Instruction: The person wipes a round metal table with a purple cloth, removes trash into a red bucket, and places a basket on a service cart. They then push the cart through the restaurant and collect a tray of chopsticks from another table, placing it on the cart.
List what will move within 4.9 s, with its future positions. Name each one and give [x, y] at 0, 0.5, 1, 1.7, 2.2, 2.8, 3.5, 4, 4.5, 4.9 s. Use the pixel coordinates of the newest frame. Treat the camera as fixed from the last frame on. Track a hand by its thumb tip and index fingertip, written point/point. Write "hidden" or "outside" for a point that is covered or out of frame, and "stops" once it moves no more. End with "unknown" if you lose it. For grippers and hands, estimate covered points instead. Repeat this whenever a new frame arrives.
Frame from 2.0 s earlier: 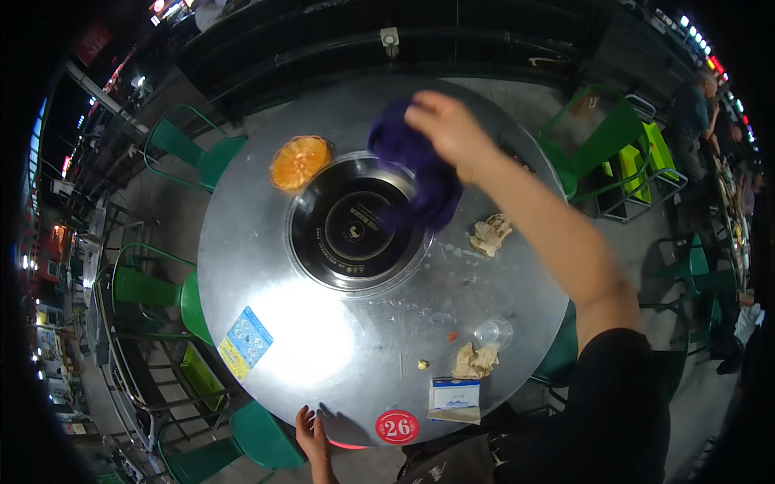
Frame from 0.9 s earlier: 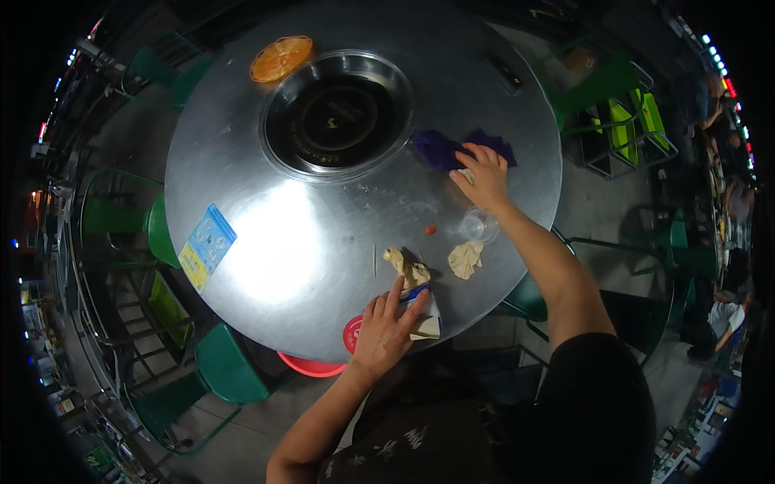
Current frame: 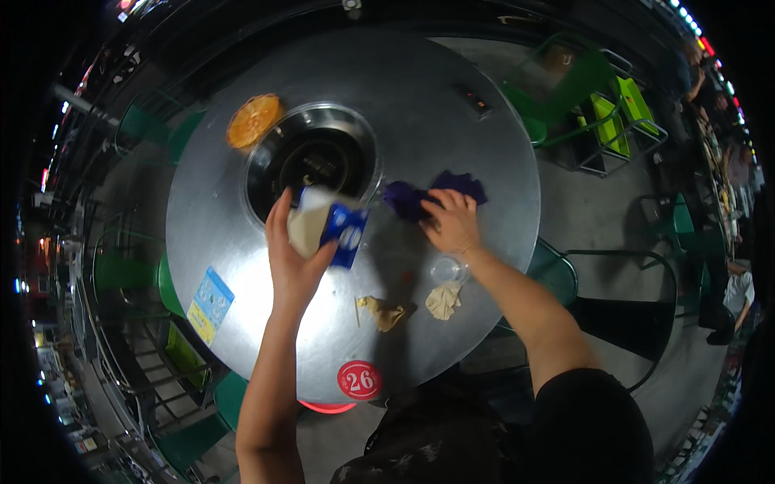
purple cloth: [430, 195] [448, 200] [430, 207] [330, 319] [304, 361] [281, 406] [405, 313] [278, 371] [408, 294] [419, 170]
blue and white tissue pack: [327, 227] [446, 143] [438, 145] stops
clear plastic cup: [447, 271] [447, 271] [366, 364] [300, 429] [303, 415] hidden hidden hidden hidden hidden
crumpled napkin: [431, 223] [423, 233] [415, 244] [286, 402] [279, 450] hidden hidden hidden hidden hidden
crumpled napkin: [443, 300] [443, 300] [443, 300] [443, 300] [443, 300] [443, 300] [413, 360] [305, 404] hidden hidden
stained twisted napkin: [383, 313] [383, 313] [383, 313] [302, 392] [302, 437] hidden hidden hidden hidden hidden
left hand: [334, 245]/[290, 192] [451, 161]/[444, 117] [430, 329]/[442, 294] [312, 433]/[282, 418] [314, 422]/[288, 409] [329, 426]/[303, 415] [316, 391]/[288, 373] [309, 418]/[290, 405] [273, 404]/[256, 396] [254, 341]/[233, 335]
right hand: [423, 224]/[425, 204] [423, 231]/[422, 215] [425, 233]/[427, 214] [319, 351]/[317, 336] [286, 387]/[278, 380] [266, 399]/[258, 394] [415, 355]/[429, 330] [299, 404]/[292, 388] [420, 293]/[420, 270] [391, 189]/[402, 166]

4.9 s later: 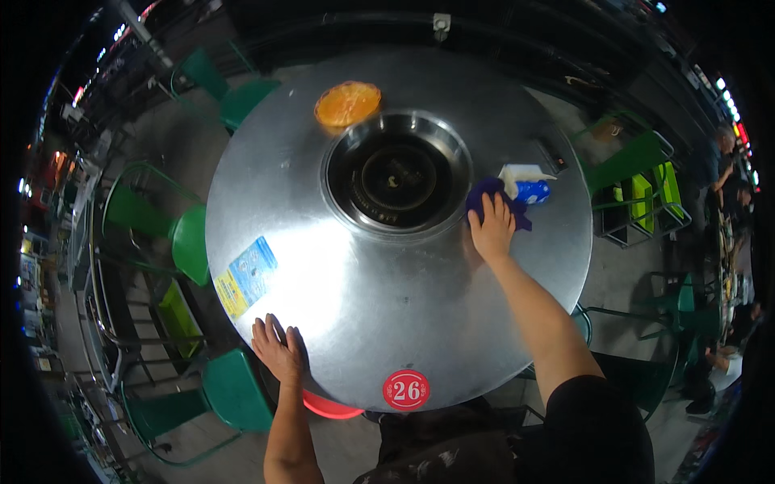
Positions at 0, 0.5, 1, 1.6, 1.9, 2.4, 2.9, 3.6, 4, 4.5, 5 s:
purple cloth: [496, 203] [384, 245] [327, 313] [436, 275] [430, 274] [469, 227] [539, 287] [387, 272] [309, 185] [268, 265] [279, 286]
blue and white tissue pack: [527, 184] [527, 184] [527, 184] [521, 168] stops
right hand: [473, 214]/[487, 195] [353, 273]/[361, 250] [354, 303]/[354, 298] [490, 189]/[497, 180] [441, 271]/[440, 264] [464, 198]/[463, 184] [547, 275]/[555, 258] [356, 255]/[350, 233] [284, 157]/[284, 143] [237, 287]/[229, 282] [356, 198]/[349, 191]

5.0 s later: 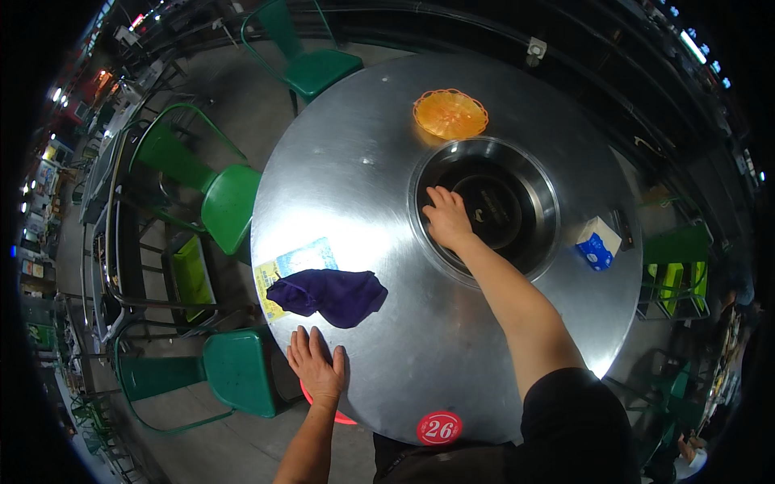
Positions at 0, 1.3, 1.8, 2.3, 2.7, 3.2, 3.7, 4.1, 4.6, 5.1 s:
purple cloth: [329, 295] [338, 282] [330, 310] [307, 437] [273, 477] [385, 288] [410, 269] [521, 167] [567, 129] [388, 114]
left hand: [339, 349]/[314, 331] [376, 459]/[364, 448] outside [288, 469]/[289, 467] [258, 448]/[258, 445] [310, 319]/[301, 301] [337, 273]/[319, 248] [339, 278]/[321, 252] [342, 280]/[322, 254] [348, 278]/[327, 252]
right hand: [434, 221]/[429, 210] [297, 339]/[290, 328] [306, 337]/[293, 323] [304, 442]/[307, 439] [237, 468]/[252, 467] [435, 279]/[437, 291] [401, 284]/[406, 271] [536, 160]/[547, 155] [564, 134]/[570, 124] [414, 111]/[411, 93]

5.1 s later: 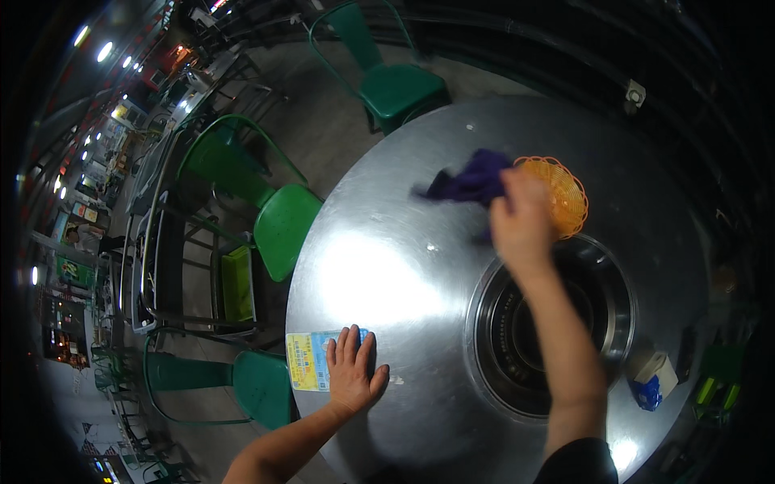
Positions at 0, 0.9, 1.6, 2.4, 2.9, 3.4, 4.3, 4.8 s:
purple cloth: [472, 181] [424, 259] [500, 220] [432, 410] [457, 310] [361, 460] [181, 475] [121, 396]
orange woven basket: [557, 196] [557, 196] [557, 196] [425, 337] [249, 438] outside outside [127, 433]
left hand: [386, 368]/[369, 336] [390, 365]/[374, 333] [391, 361]/[374, 328] [372, 359]/[368, 346] [257, 438]/[256, 428] outside outside [155, 446]/[158, 442]
right hand: [505, 199]/[506, 172] [437, 260]/[436, 233] [521, 206]/[524, 195] [437, 418]/[425, 393] [454, 319]/[456, 310] [352, 477]/[357, 465] [151, 478]/[158, 480] [95, 390]/[100, 395]

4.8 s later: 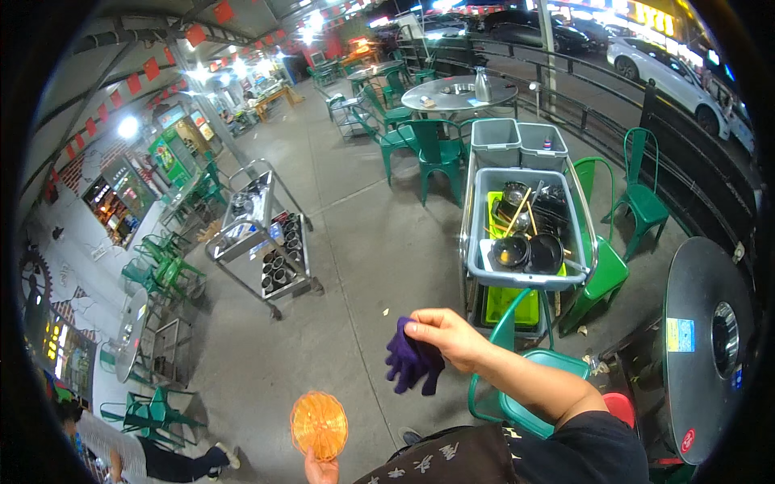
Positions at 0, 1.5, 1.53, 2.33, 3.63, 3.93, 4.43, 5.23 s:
purple cloth: [413, 357] [469, 147] stops
orange woven basket: [318, 425] [400, 116] [406, 108] [467, 91] [457, 88] [457, 88] [457, 88] hidden
metal service cart with gray bins: [524, 218] [524, 218] [524, 218] [528, 206] [522, 210] [515, 193] [504, 199] [423, 168]
left hand: [306, 445]/[313, 438] [372, 158]/[376, 159] [380, 151]/[384, 151] [481, 113]/[485, 115] [468, 149]/[461, 154] [447, 146]/[439, 152] [448, 174]/[439, 181] [362, 147]/[358, 149]
right hand: [405, 327]/[411, 341] [475, 165]/[484, 165] [471, 168]/[481, 168] [463, 199]/[475, 195] [461, 205]/[464, 208] [464, 210]/[471, 210] [511, 247]/[516, 244] [438, 209]/[449, 206]

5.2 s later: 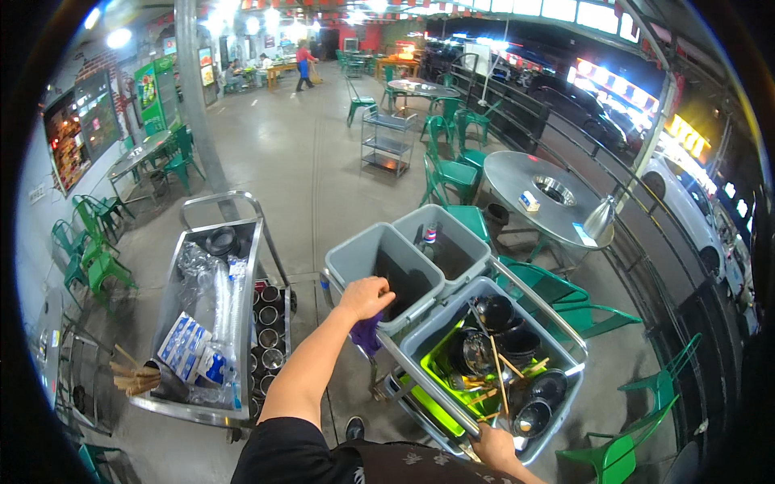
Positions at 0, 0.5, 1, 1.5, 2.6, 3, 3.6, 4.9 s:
metal service cart with gray bins: [460, 333] [415, 266] [417, 236] [420, 229] [437, 226] [435, 227] [396, 194] [374, 194]
left hand: [395, 295]/[388, 291] [344, 317]/[336, 306] [355, 245]/[352, 235] [392, 224]/[383, 226] [392, 220]/[392, 218] [386, 220]/[385, 217] [356, 211]/[355, 207] [342, 225]/[336, 224]
right hand: [469, 441]/[482, 437] [407, 339]/[415, 339] [374, 274]/[376, 271] [385, 245]/[388, 242] [423, 254]/[427, 253] [410, 252]/[414, 251] [376, 253]/[385, 255] [432, 205]/[439, 210]

